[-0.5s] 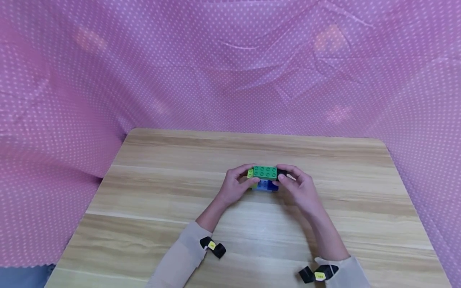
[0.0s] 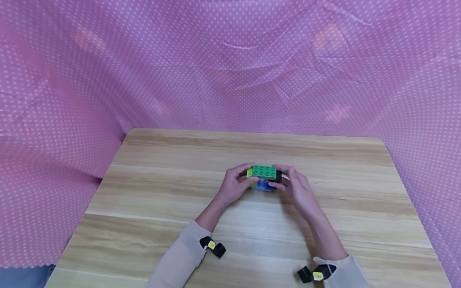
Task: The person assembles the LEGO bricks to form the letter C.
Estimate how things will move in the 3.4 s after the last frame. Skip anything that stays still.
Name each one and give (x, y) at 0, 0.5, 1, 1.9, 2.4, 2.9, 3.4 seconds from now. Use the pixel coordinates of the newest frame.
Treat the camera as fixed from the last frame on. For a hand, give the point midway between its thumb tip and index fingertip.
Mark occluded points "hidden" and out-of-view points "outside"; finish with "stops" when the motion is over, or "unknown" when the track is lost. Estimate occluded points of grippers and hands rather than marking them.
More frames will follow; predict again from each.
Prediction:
small black LEGO brick: (278, 176) (278, 177) (279, 176) (280, 176) (279, 177) (276, 166) (273, 167)
left hand: (256, 172) (257, 173) (258, 173) (257, 173) (257, 175) (251, 166) (248, 164)
right hand: (277, 166) (272, 169) (271, 170) (275, 167) (282, 165) (273, 173) (268, 179)

